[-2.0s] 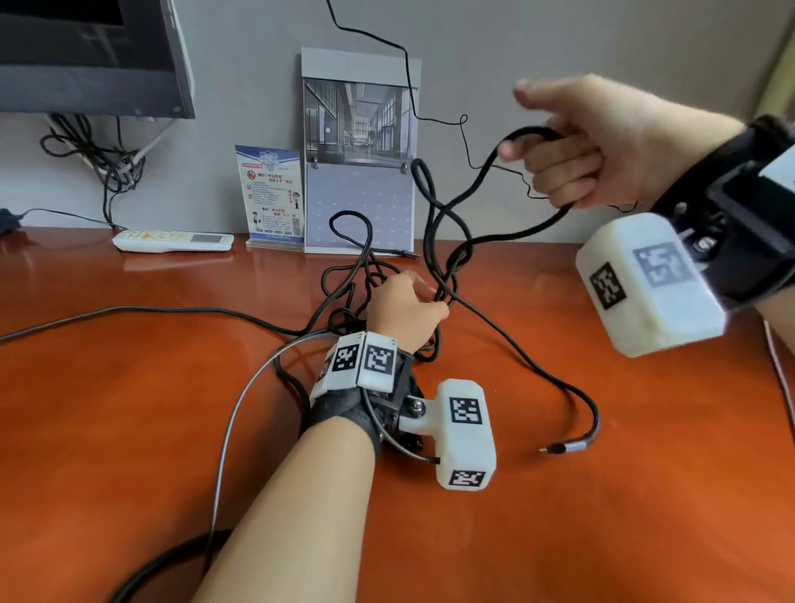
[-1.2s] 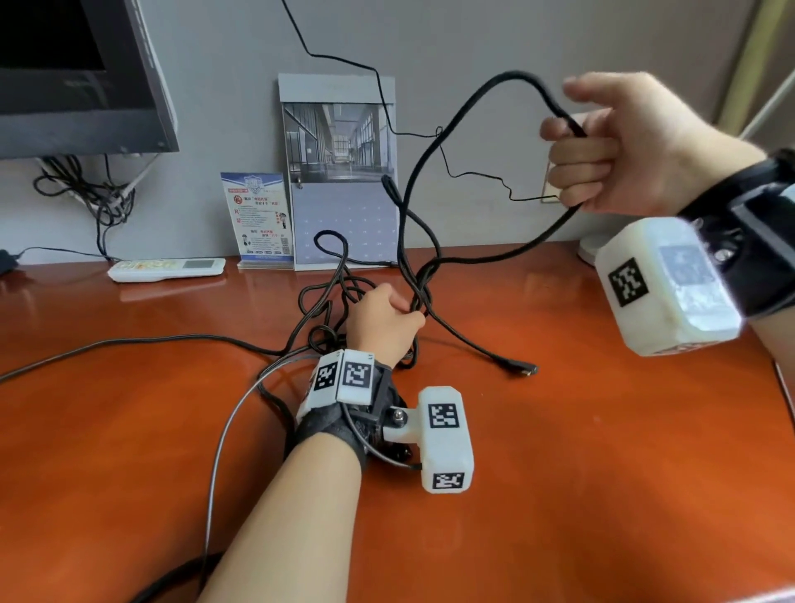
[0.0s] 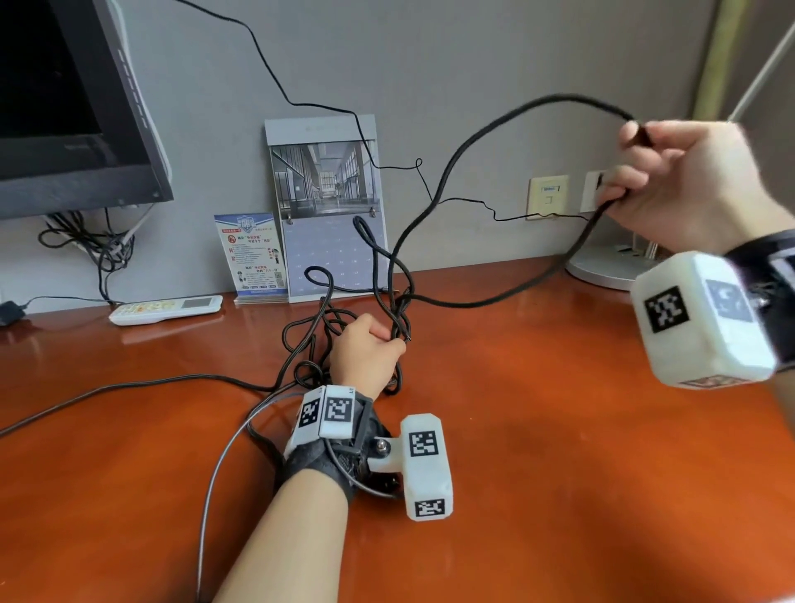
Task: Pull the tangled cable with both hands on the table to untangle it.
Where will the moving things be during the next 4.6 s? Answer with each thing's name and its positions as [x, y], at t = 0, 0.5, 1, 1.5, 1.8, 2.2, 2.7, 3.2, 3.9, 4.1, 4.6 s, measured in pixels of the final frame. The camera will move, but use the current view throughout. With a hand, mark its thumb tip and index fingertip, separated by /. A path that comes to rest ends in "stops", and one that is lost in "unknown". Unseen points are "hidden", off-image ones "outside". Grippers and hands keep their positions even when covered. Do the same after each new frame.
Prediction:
tangled black cable: [397, 311] [393, 310] [392, 314] [391, 315] [391, 315] [382, 320] [386, 317] [351, 338] [434, 338] [447, 335] [421, 361]
left hand: [400, 338]/[391, 337] [397, 337]/[390, 330] [374, 342]/[409, 330] [372, 343]/[404, 333] [376, 340]/[404, 336] [379, 335]/[391, 338] [400, 328]/[404, 335] [411, 342]/[430, 329] [420, 294]/[436, 292] [447, 298]/[449, 317] [454, 299]/[442, 329]
right hand: [642, 130]/[631, 133] [643, 188]/[661, 169] [655, 273]/[648, 264] [428, 284]/[422, 255] [446, 279]/[433, 272] [536, 264]/[532, 262] [425, 353]/[436, 355] [433, 289]/[439, 303] [445, 305]/[473, 324] [451, 312]/[466, 329] [453, 315]/[451, 301]

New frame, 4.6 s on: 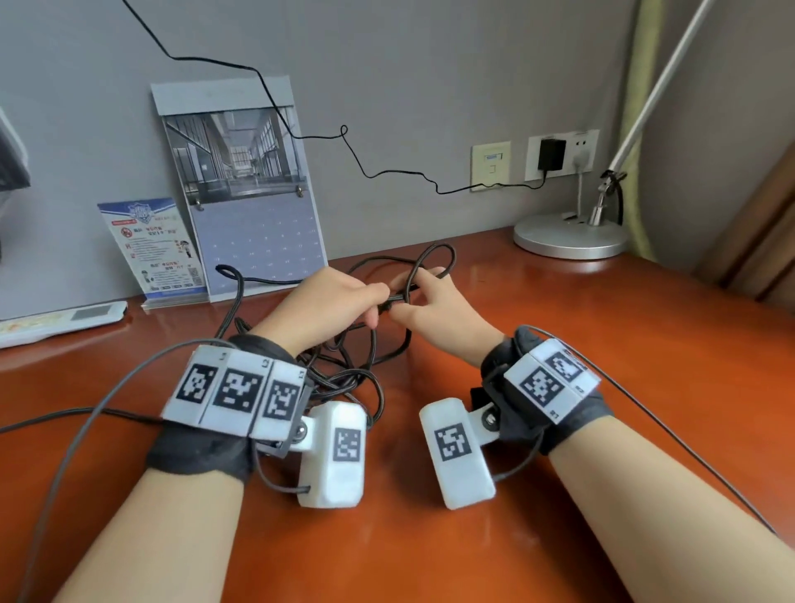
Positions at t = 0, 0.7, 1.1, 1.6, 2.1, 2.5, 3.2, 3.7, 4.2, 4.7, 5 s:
tangled black cable: [354, 361] [355, 354] [362, 363] [361, 351] [361, 360] [336, 367] [350, 354] [344, 368] [326, 372] [324, 372] [372, 368]
left hand: [386, 285]/[373, 322] [408, 248]/[382, 300] [252, 201]/[279, 224] [373, 255]/[368, 256] [205, 160]/[240, 154] [152, 224]/[181, 207] [369, 246]/[360, 249] [222, 141]/[240, 152] outside [110, 183]/[129, 172] [369, 365]/[361, 382]
right hand: [389, 302]/[386, 286] [401, 285]/[411, 287] [432, 290]/[443, 284] [406, 283]/[419, 283] [427, 287]/[429, 264] [406, 289]/[411, 259] [382, 297]/[386, 262] [415, 299]/[416, 259] [418, 283]/[417, 272] [415, 281]/[418, 301] [407, 279]/[423, 313]

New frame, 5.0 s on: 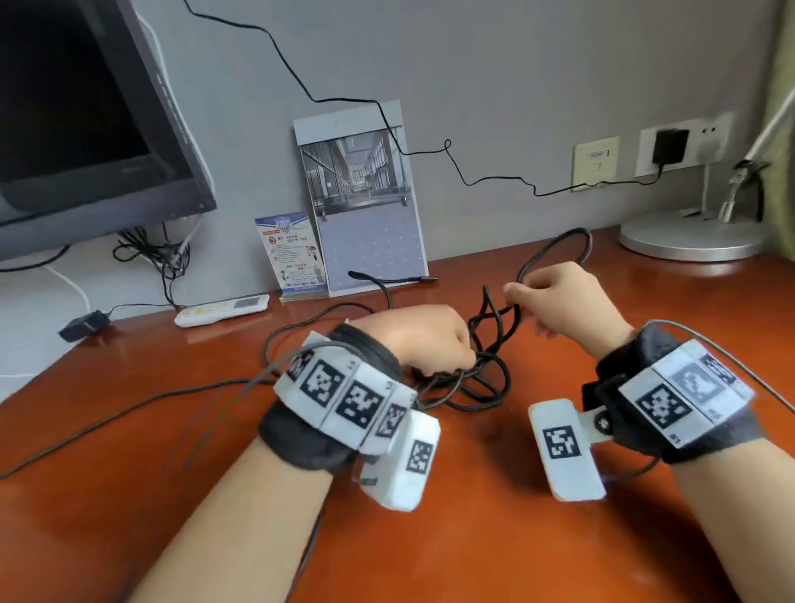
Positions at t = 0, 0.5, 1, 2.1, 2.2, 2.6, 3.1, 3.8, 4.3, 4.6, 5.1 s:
tangled black cable: [475, 358] [437, 355] [435, 363] [458, 340] [457, 345] [455, 349] [446, 343] [428, 342] [416, 342] [411, 340] [406, 328]
left hand: [475, 354]/[466, 369] [385, 314]/[394, 324] [411, 309]/[439, 315] [453, 330]/[447, 333] [452, 331]/[449, 339] [450, 342]/[443, 362] [455, 339]/[457, 338] [429, 329]/[432, 337] [414, 333]/[419, 338] [408, 332]/[413, 330] [409, 322]/[408, 327]
right hand: [508, 281]/[523, 312] [522, 283]/[512, 308] [487, 278]/[518, 309] [496, 279]/[486, 309] [490, 284]/[471, 318] [523, 263]/[497, 288] [549, 251]/[526, 258] [576, 283]/[555, 272] [452, 280]/[463, 291] [465, 327]/[440, 306] [483, 236]/[463, 237]

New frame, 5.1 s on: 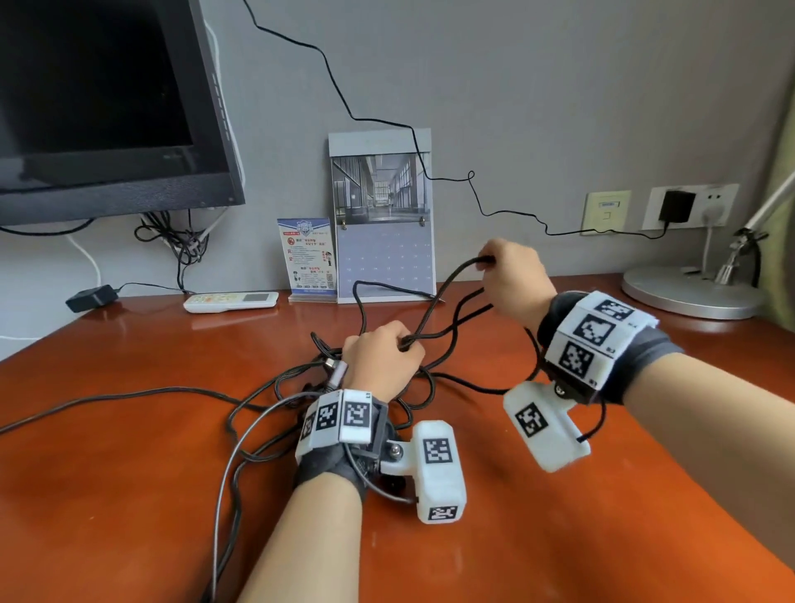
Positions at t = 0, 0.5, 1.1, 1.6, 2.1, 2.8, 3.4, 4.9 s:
tangled black cable: [412, 341] [413, 341] [417, 355] [417, 350] [414, 348] [418, 346] [427, 352] [411, 362]
left hand: [416, 335]/[415, 340] [392, 326]/[407, 329] [404, 329]/[410, 332] [415, 336]/[413, 335] [411, 342]/[412, 344] [420, 340]/[423, 336] [419, 343]/[430, 339] [414, 353]/[418, 367]
right hand: [497, 264]/[478, 262] [489, 263]/[490, 245] [433, 330]/[432, 342] [481, 297]/[474, 309] [506, 303]/[498, 295] [536, 283]/[527, 279] [455, 325]/[434, 332] [496, 288]/[490, 294]

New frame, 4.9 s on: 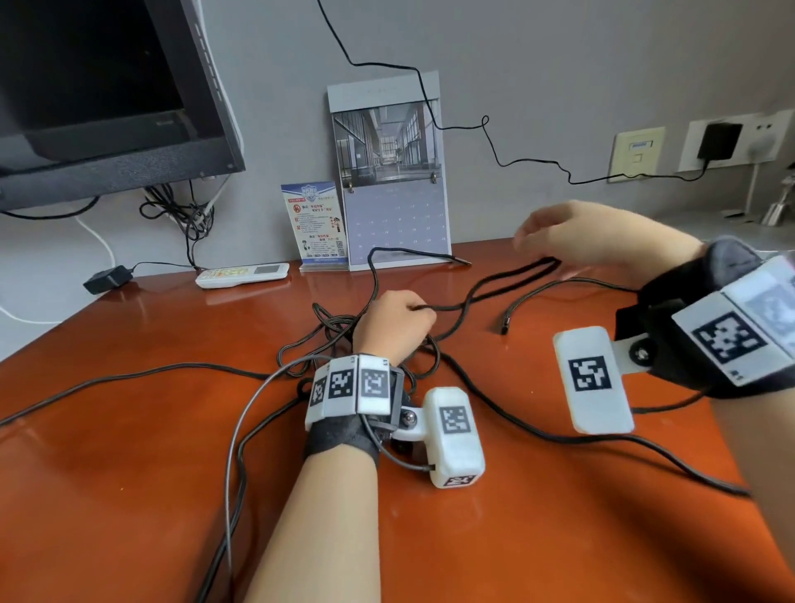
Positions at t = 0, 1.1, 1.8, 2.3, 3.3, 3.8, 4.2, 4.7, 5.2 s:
tangled black cable: [429, 326] [397, 302] [448, 317] [448, 321] [453, 307] [464, 324] [461, 322] [416, 307] [439, 317]
left hand: [431, 316]/[436, 330] [383, 265]/[384, 261] [442, 333]/[429, 295] [436, 331]/[431, 312] [444, 318]/[437, 304] [465, 342]/[466, 323] [443, 335]/[451, 325] [394, 321]/[394, 310] [424, 328]/[427, 313]
right hand: [518, 240]/[511, 247] [527, 269]/[505, 270] [613, 280]/[586, 264] [500, 337]/[494, 339] [496, 320]/[476, 290] [487, 298]/[460, 275] [567, 247]/[552, 231] [648, 276]/[624, 272] [603, 255]/[628, 221]

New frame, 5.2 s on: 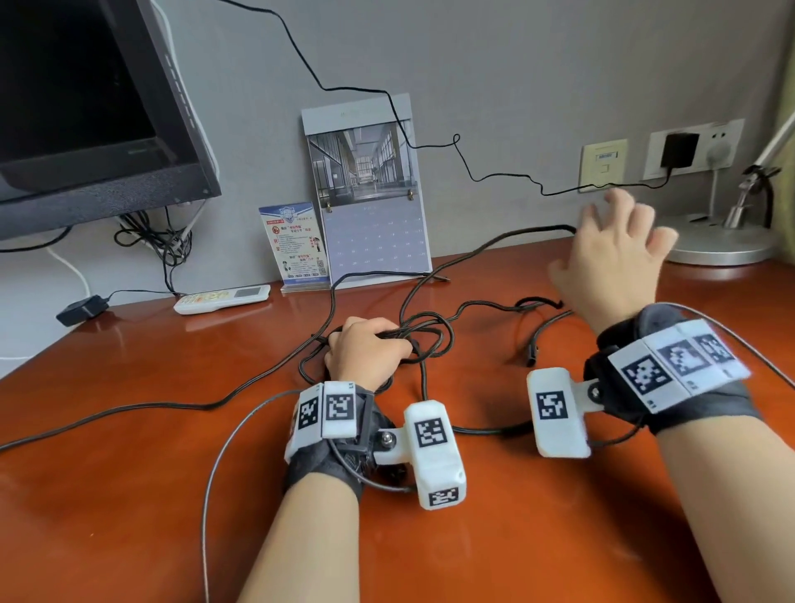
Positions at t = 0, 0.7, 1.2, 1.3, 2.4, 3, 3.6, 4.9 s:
tangled black cable: [420, 333] [444, 346] [443, 342] [442, 341] [438, 338] [438, 341] [440, 346] [435, 340]
left hand: [405, 345]/[407, 330] [434, 353]/[441, 339] [431, 351]/[437, 337] [430, 351]/[437, 338] [418, 348]/[420, 334] [420, 350]/[427, 340] [422, 352]/[428, 342] [417, 348]/[418, 331]
right hand: [574, 264]/[595, 231] [433, 312]/[403, 313] [447, 268]/[452, 258] [459, 249]/[463, 245] [662, 217]/[666, 221] [453, 301]/[428, 299] [467, 323]/[444, 321] [573, 235]/[601, 202]

